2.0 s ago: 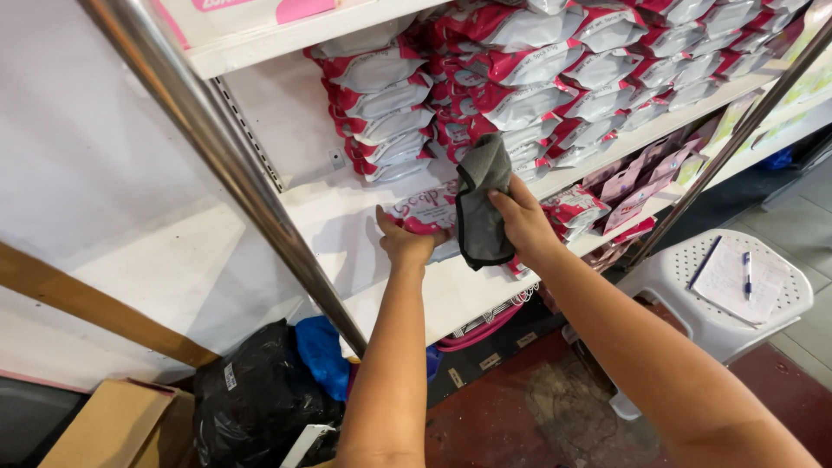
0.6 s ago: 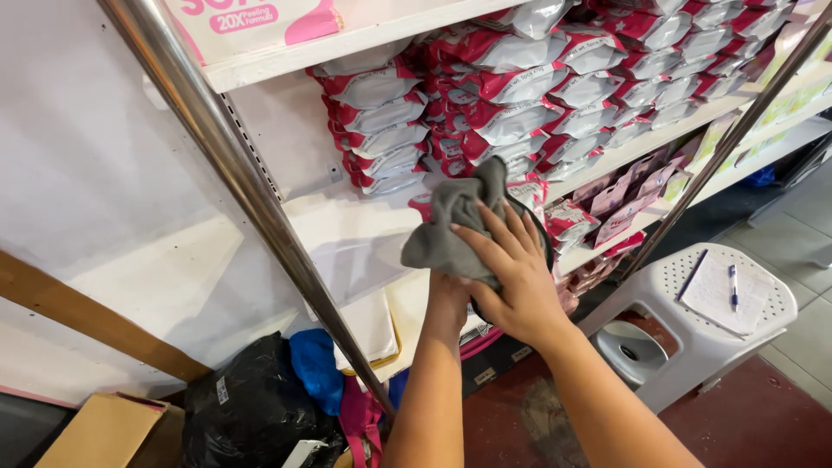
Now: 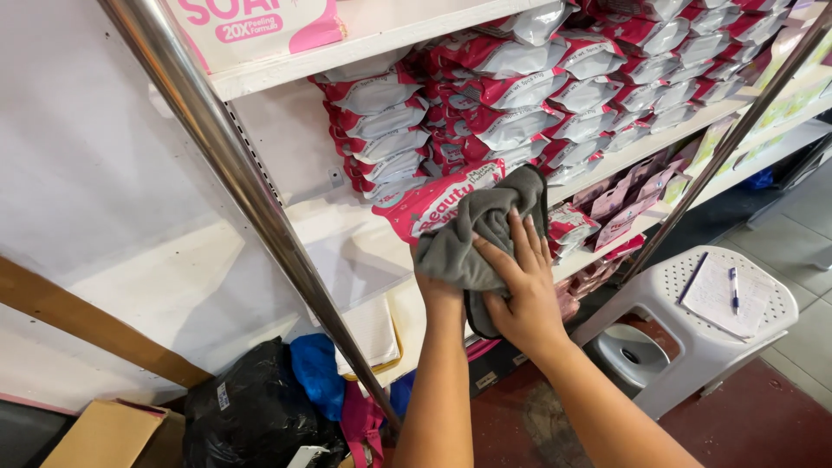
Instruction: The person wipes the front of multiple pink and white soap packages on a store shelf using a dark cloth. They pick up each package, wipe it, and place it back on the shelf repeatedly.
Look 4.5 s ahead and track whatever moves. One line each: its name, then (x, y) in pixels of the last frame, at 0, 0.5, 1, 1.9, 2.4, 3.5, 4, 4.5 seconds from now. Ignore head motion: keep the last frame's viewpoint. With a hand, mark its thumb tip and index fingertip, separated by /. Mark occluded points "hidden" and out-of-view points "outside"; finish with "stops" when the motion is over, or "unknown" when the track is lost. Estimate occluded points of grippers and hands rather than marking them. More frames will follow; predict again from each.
dark gray and green cloth: (478, 237) (572, 229) (593, 239) (527, 191) (574, 222) (594, 233) (598, 251) (632, 212)
pink and white soap pouch: (445, 208) (488, 241) (511, 269) (515, 261) (518, 276) (479, 220) (470, 225) (542, 236)
left hand: (439, 232)/(434, 218) (435, 232)/(446, 212) (494, 270)/(483, 233) (525, 287)/(509, 232) (505, 290)/(499, 238) (488, 226)/(455, 211) (460, 232)/(431, 220) (505, 217)/(484, 195)
right hand: (498, 282)/(486, 229) (563, 234)/(550, 226) (580, 254)/(582, 229) (531, 203)/(541, 166) (564, 251)/(560, 203) (581, 245)/(582, 228) (599, 260)/(597, 238) (629, 231)/(583, 217)

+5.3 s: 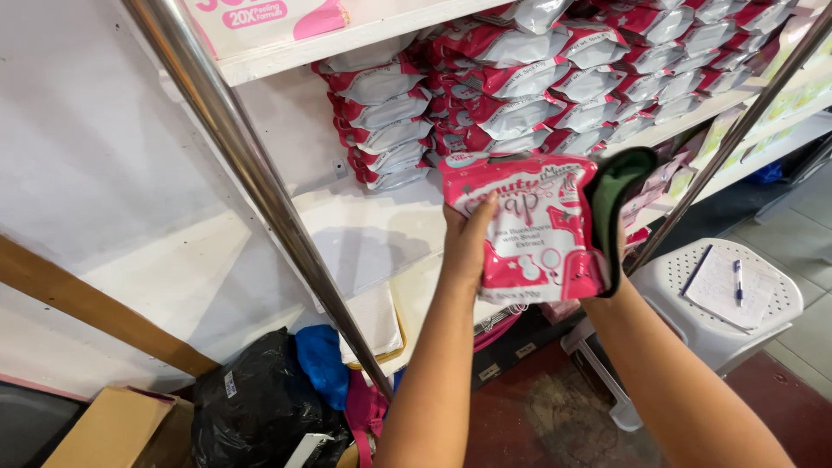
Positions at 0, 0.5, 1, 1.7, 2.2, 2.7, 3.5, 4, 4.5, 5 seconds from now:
dark gray and green cloth: (616, 202) (588, 220) (583, 258) (616, 240) (599, 178) (595, 269) (628, 275) (599, 262) (588, 256) (574, 256)
pink and white soap pouch: (526, 226) (502, 234) (517, 235) (521, 231) (519, 265) (519, 229) (560, 268) (543, 245) (527, 239) (526, 242)
left hand: (492, 198)/(475, 177) (481, 197)/(424, 155) (493, 210)/(455, 205) (517, 246)/(485, 207) (493, 261)/(481, 219) (499, 224)/(478, 211) (564, 300)/(532, 276) (546, 265)/(536, 260) (531, 251)/(515, 247) (531, 257)/(503, 262)
right hand: (612, 205)/(578, 183) (558, 233)/(564, 210) (541, 278)/(537, 251) (577, 228)/(574, 213) (632, 204)/(598, 178) (612, 239)/(573, 227) (597, 277)/(597, 257) (580, 261)/(578, 252) (570, 258)/(570, 249) (557, 262)/(555, 256)

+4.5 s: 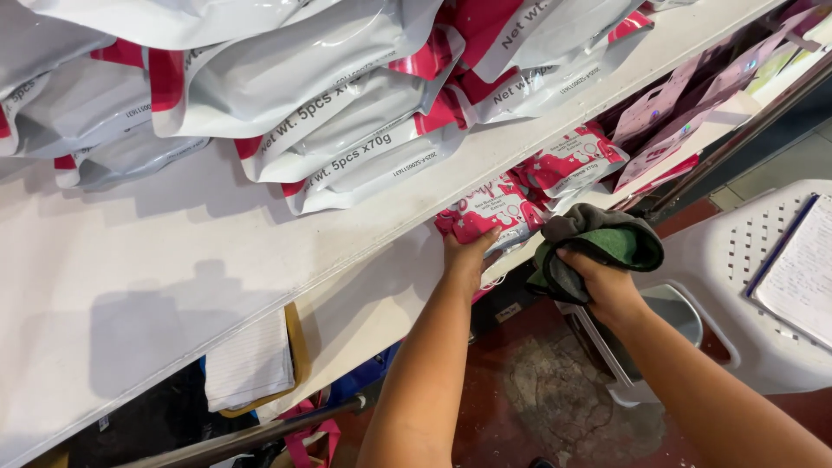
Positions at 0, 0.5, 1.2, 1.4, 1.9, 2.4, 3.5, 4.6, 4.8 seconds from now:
dark gray and green cloth: (594, 250) (572, 243) (592, 249) (608, 261) hidden hidden outside outside outside
pink and white soap pouch: (489, 216) (489, 219) (466, 245) stops
left hand: (499, 231)/(478, 219) (500, 239)/(459, 242) (495, 324)/(488, 286) (468, 355)/(476, 301) (65, 300)/outside outside outside unknown
right hand: (562, 253)/(564, 233) (541, 252)/(540, 240) (590, 281)/(576, 257) (603, 300)/(570, 262) unknown

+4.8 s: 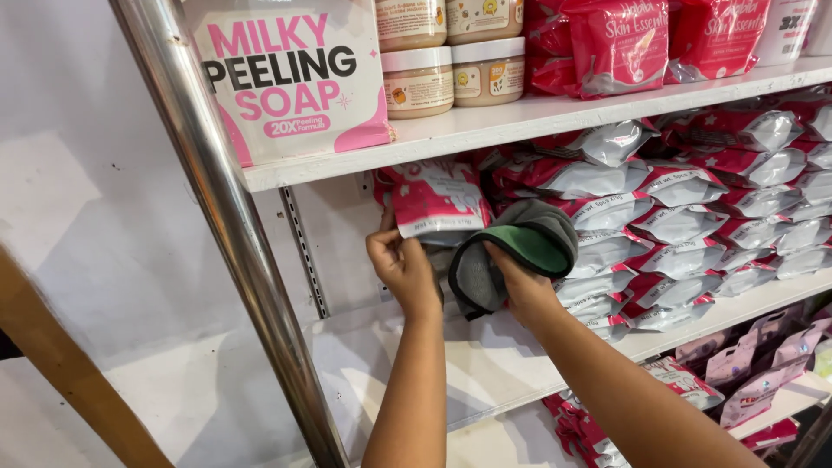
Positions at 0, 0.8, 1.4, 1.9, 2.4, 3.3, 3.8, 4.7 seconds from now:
dark gray and green cloth: (510, 255) (514, 284) (584, 283) (530, 315) (568, 314) (629, 384) (660, 386) (584, 320)
pink and white soap pouch: (434, 200) (443, 232) (449, 299) (465, 302) (480, 318) (537, 330) (538, 353) (545, 420)
left hand: (406, 237)/(405, 238) (456, 258)/(390, 224) (451, 331)/(410, 293) (487, 339)/(487, 314) (492, 337)/(475, 317) (490, 336)/(475, 315) (518, 350)/(499, 303) (534, 365)/(536, 337)
right hand: (492, 246)/(491, 238) (493, 273)/(502, 257) (556, 276)/(569, 254) (486, 379)/(468, 314) (530, 390)/(519, 322) (597, 387)/(608, 330) (638, 371)/(615, 354) (511, 325)/(536, 274)

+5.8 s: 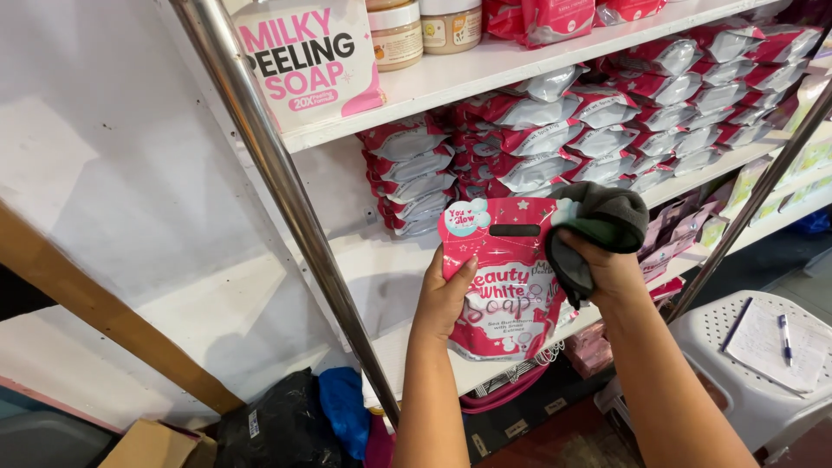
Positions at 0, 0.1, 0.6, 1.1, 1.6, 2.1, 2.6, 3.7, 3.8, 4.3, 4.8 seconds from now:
dark gray and green cloth: (595, 231) (596, 232) (617, 208) (595, 259) (572, 300) (566, 294) (606, 268) (582, 332) (581, 339) (624, 349) (644, 357)
pink and white soap pouch: (502, 279) (505, 284) (508, 258) (506, 258) (492, 258) (494, 263) (512, 262) (513, 252) (527, 263) (574, 280) (579, 296)
left hand: (475, 260)/(472, 238) (475, 263)/(469, 242) (510, 290)/(479, 256) (478, 255)/(470, 244) (455, 268)/(461, 276) (485, 267)/(473, 258) (515, 268)/(493, 252) (513, 280)/(417, 251) (523, 283)/(458, 234) (547, 309)/(503, 276) (583, 340)/(567, 278)
right hand: (556, 239)/(573, 204) (561, 226)/(574, 198) (589, 193)/(604, 177) (596, 251)/(570, 235) (547, 297)/(535, 285) (530, 321)/(537, 295) (571, 256)/(569, 241) (561, 307)/(558, 292) (569, 309)/(559, 292) (614, 311)/(604, 292) (629, 319)/(611, 300)

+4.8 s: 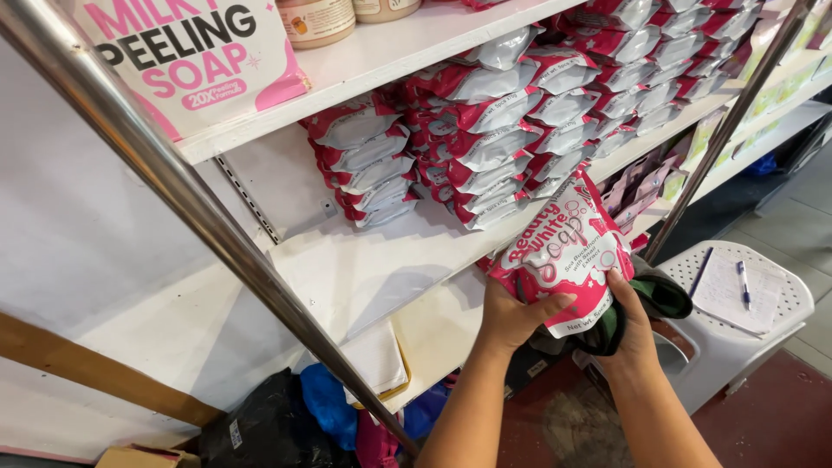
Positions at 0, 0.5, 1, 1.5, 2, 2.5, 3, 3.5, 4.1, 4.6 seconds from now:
dark gray and green cloth: (630, 309) (643, 333) (659, 316) (665, 276) (630, 267) (602, 249) (581, 251) (579, 253) (576, 253) (593, 244)
pink and white soap pouch: (563, 257) (584, 276) (616, 267) (618, 239) (577, 232) (555, 226) (539, 218) (540, 219) (539, 217) (539, 212)
left hand: (573, 301)/(551, 240) (601, 304)/(548, 278) (624, 287)/(585, 270) (622, 257)/(594, 249) (580, 249)/(562, 248) (554, 234)/(531, 237) (532, 218)/(511, 229) (522, 209)/(513, 211) (527, 209)/(511, 211) (551, 227)/(530, 224)
right hand: (614, 273)/(594, 257) (624, 296)/(606, 286) (643, 283)/(635, 281) (653, 259)/(651, 258) (629, 260)/(631, 253) (596, 247)/(595, 241) (574, 250)/(573, 246) (573, 254)/(570, 249) (570, 252)/(569, 247) (587, 241)/(588, 239)

